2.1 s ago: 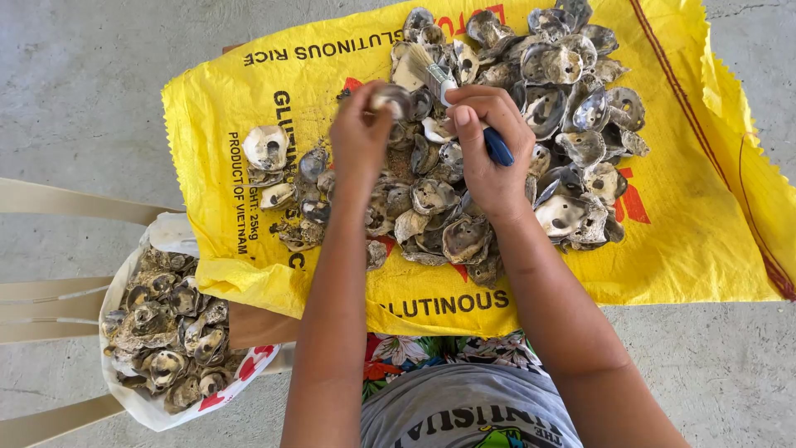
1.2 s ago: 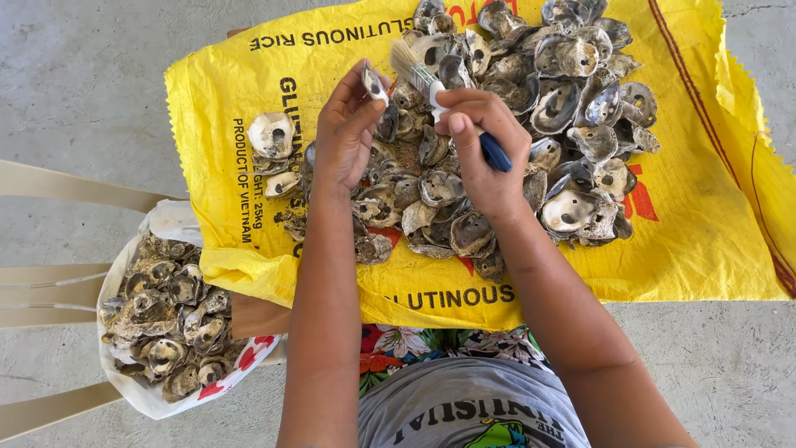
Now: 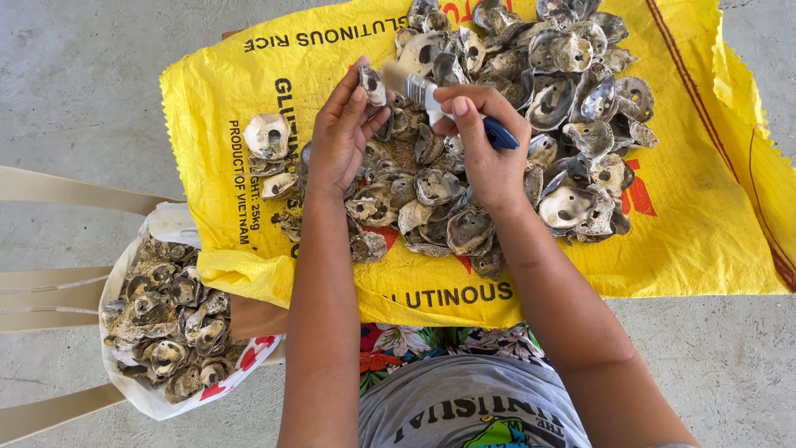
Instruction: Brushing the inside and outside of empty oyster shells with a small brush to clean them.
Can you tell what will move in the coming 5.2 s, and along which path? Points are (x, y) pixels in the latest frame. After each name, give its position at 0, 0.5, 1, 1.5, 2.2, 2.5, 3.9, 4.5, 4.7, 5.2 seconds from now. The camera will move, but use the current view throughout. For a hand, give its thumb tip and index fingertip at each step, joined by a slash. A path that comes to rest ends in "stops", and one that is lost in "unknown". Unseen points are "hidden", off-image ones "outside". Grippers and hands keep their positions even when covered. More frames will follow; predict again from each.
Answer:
small paintbrush with blue and white handle: (448, 107) (444, 104) (433, 110) (437, 118) (431, 113) (439, 105) (440, 110) (443, 106) (428, 113) (421, 121)
small gray oyster shell: (372, 86) (372, 86) (372, 84) (369, 88) (368, 87) (371, 90) (363, 103) stops
left hand: (360, 92)/(362, 61) (362, 93)/(362, 61) (364, 94)/(365, 64) (357, 93)/(358, 63) (357, 92)/(361, 66) (348, 86)/(370, 76) (377, 107)/(359, 75) (379, 111)/(359, 73) (380, 111)/(365, 75) (380, 113)/(366, 75)
right hand: (462, 99)/(444, 102) (456, 100)/(440, 99) (449, 106)/(432, 109) (438, 111)/(433, 119) (447, 107)/(434, 114) (452, 107)/(440, 113) (451, 104)/(437, 111) (451, 100)/(439, 110) (443, 109)/(428, 115) (432, 118)/(423, 125)

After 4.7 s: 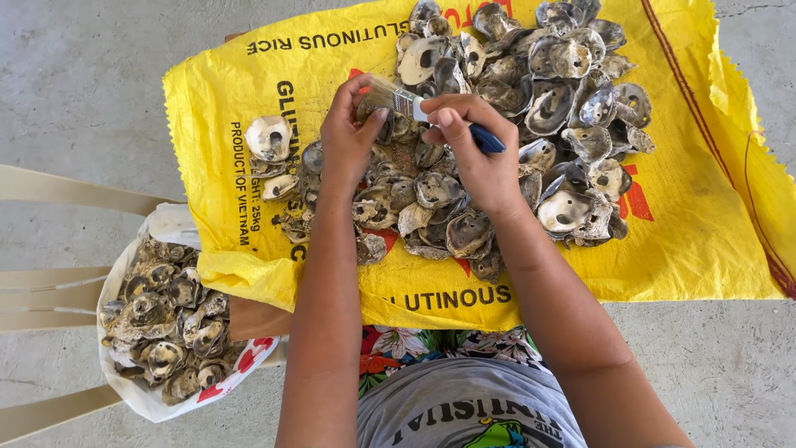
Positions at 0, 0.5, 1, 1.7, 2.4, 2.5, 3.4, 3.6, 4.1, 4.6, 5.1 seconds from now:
small gray oyster shell: (367, 107) (365, 106) (360, 102) (356, 96) (366, 97) (363, 98) (361, 89) (362, 91) (354, 88) (363, 98) (359, 95)
left hand: (384, 113)/(370, 77) (384, 115)/(371, 77) (377, 108)/(368, 79) (366, 100)/(350, 82) (375, 107)/(362, 86) (375, 107)/(361, 85) (369, 98)/(358, 81) (370, 99)/(359, 83) (361, 95)/(349, 78) (379, 106)/(366, 78) (372, 105)/(365, 81)
right hand: (448, 111)/(433, 116) (437, 120)/(427, 126) (446, 110)/(436, 116) (442, 113)/(432, 117) (445, 115)/(438, 118) (434, 124)/(428, 128) (440, 116)/(434, 120) (445, 114)/(436, 117) (436, 118)/(428, 123) stops

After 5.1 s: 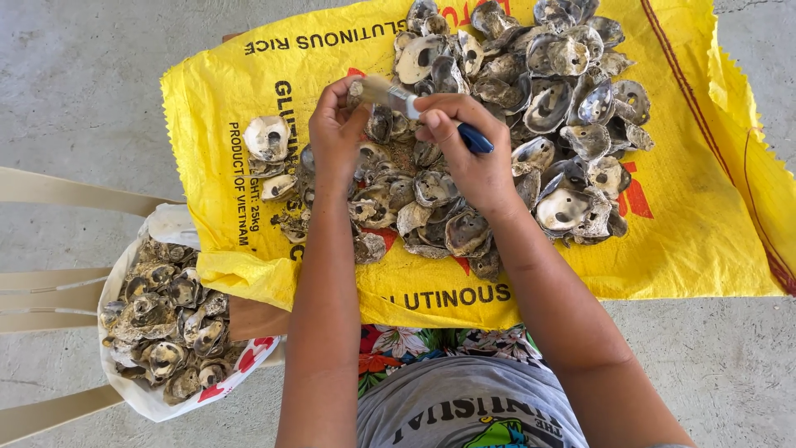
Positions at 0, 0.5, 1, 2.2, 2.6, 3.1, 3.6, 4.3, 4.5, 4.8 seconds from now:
small paintbrush with blue and white handle: (425, 115) (427, 118) (431, 125) (432, 122) (444, 116) (441, 112) (429, 122) (438, 120) (427, 129) (414, 135)
small gray oyster shell: (356, 93) (349, 87) (319, 88) hidden hidden hidden hidden hidden hidden hidden
white oyster shell with a hole: (279, 187) (279, 187) (279, 187) (279, 187) (294, 178) (359, 112) (376, 109) (369, 111) (369, 109) (361, 100)
left hand: (369, 103)/(361, 79) (355, 94)/(341, 77) (335, 94)/(314, 74) (162, 248)/(130, 236) (315, 189)/(267, 167) (377, 131)/(339, 89) (399, 132)/(366, 83) (381, 132)/(359, 84) (385, 130)/(354, 81) (380, 121)/(347, 77)
right hand: (431, 115)/(425, 117) (428, 116)/(421, 116) (427, 123)/(424, 123) (430, 116)/(430, 122) (441, 111)/(438, 116) (440, 112)/(437, 117) (439, 118)/(430, 123) (432, 120)/(431, 120) (423, 140)/(422, 129) (411, 157)/(406, 145)

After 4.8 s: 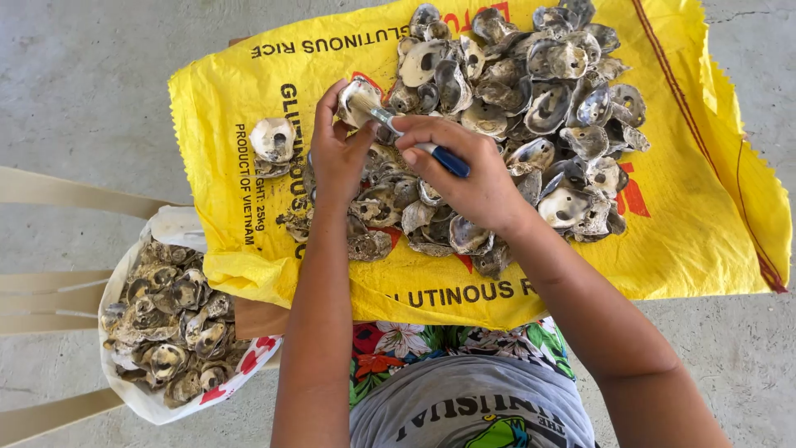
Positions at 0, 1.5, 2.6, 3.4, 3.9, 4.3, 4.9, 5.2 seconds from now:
small paintbrush with blue and white handle: (410, 136) (433, 110) (426, 111) (415, 115) (419, 122) (418, 120) (424, 117) (411, 127)
right hand: (407, 157)/(402, 146) (448, 99)/(433, 106) (436, 130)/(433, 115) (423, 124)/(418, 113) (422, 123)/(418, 118) (425, 121)/(417, 116) (427, 117)/(422, 114) (420, 130)/(413, 128)

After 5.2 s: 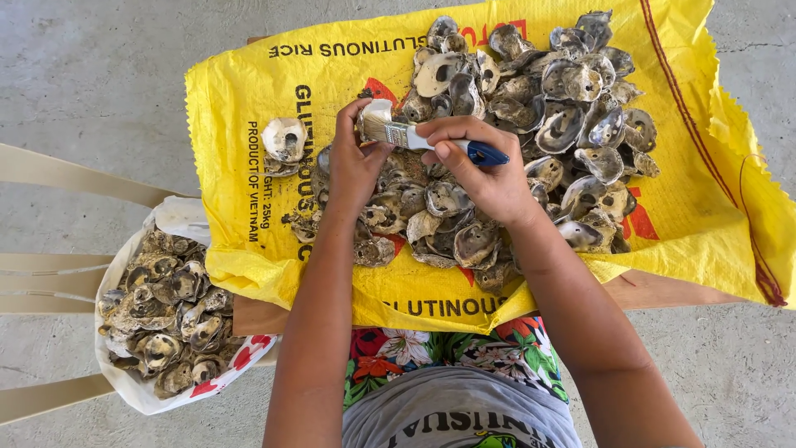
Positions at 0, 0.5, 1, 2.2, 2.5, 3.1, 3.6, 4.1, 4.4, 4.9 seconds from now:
small paintbrush with blue and white handle: (432, 141) (447, 131) (442, 132) (425, 140) (446, 126) (449, 123) (445, 122) (442, 127) (447, 123) (453, 124)
left hand: (390, 144)/(368, 101) (398, 142)/(373, 100) (395, 140)/(366, 94) (386, 138)/(356, 89) (389, 130)/(351, 94) (386, 134)/(360, 94) (386, 133)/(355, 90) (391, 131)/(348, 93) (399, 135)/(358, 98) (391, 140)/(355, 99)
right hand: (440, 144)/(433, 142) (446, 133)/(444, 129) (445, 131)/(443, 128) (428, 152)/(424, 143) (448, 130)/(447, 124) (450, 129)/(449, 123) (451, 131)/(447, 122) (448, 131)/(441, 123) (453, 127)/(445, 120) (460, 125)/(454, 117)

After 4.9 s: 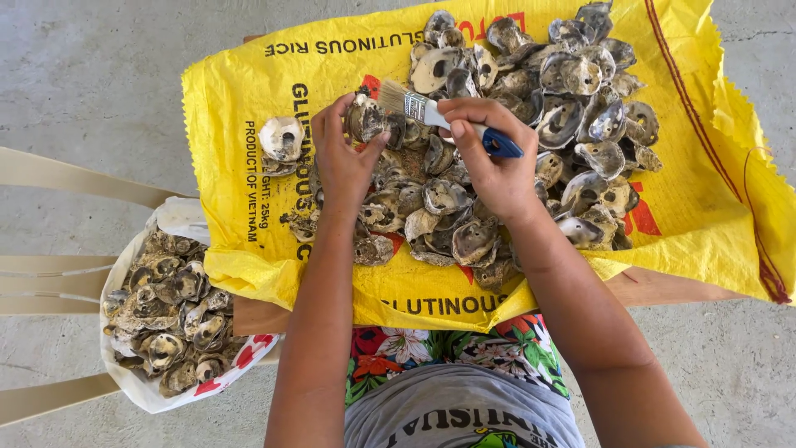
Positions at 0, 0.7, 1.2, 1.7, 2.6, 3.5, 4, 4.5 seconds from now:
small paintbrush with blue and white handle: (449, 119) (440, 120) (431, 132) (454, 115) (449, 118) (435, 128) (441, 125) (433, 126)
white oyster shell with a hole: (364, 118) (366, 126) (368, 130) (368, 124) (357, 119) (344, 112) (349, 112) (338, 104)
left hand: (389, 137)/(351, 96) (390, 140)/(354, 92) (392, 142)/(352, 84) (389, 140)/(353, 88) (385, 128)/(343, 101) (351, 115)/(330, 92) (347, 112)/(339, 96) (330, 111)/(331, 97)
right hand: (456, 120)/(450, 112) (452, 127)/(443, 120) (439, 135)/(432, 129) (458, 115)/(452, 113) (454, 117)/(448, 113) (444, 128)/(437, 124) (453, 121)/(441, 118) (444, 130)/(435, 126)

